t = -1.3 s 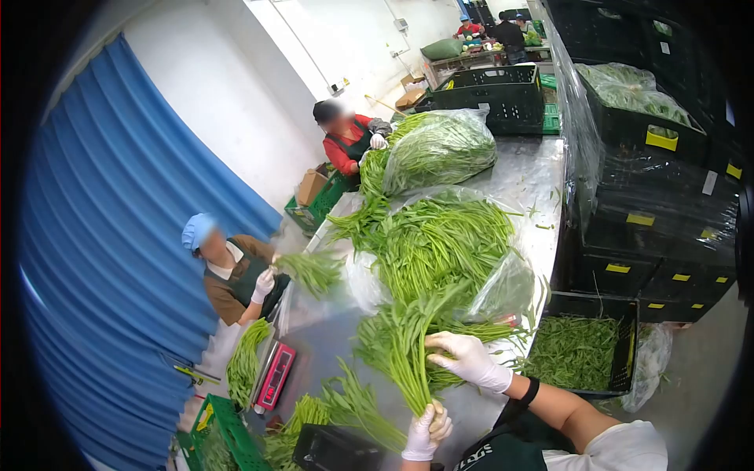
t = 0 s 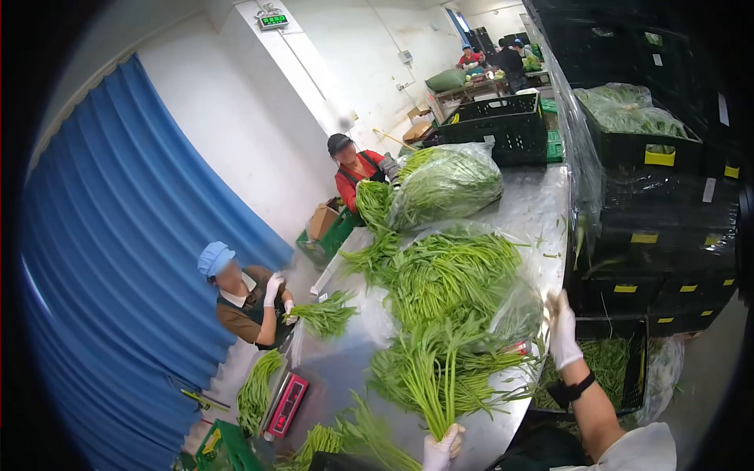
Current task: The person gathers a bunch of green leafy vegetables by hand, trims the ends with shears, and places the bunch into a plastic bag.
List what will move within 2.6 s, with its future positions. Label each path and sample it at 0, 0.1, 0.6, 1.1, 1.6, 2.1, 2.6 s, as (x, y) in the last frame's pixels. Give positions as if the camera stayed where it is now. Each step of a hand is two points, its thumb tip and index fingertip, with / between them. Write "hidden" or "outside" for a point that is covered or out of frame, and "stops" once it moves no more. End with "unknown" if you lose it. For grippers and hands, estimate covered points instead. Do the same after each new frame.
bunch of green leafy vegetables: (430, 379) (435, 377) (452, 375) (445, 372) (444, 380) (436, 376) (425, 380)
left hand: (455, 426)/(461, 431) (456, 418)/(462, 424) (469, 432)/(468, 425) (482, 425)/(487, 426) (469, 421)/(474, 431) (475, 415)/(478, 424) (471, 417)/(476, 414)
right hand: (551, 301)/(545, 299) (512, 346)/(503, 344) (458, 386)/(458, 397) (460, 393)/(460, 391) (472, 383)/(479, 379) (463, 390)/(462, 383) (549, 303)/(541, 306)

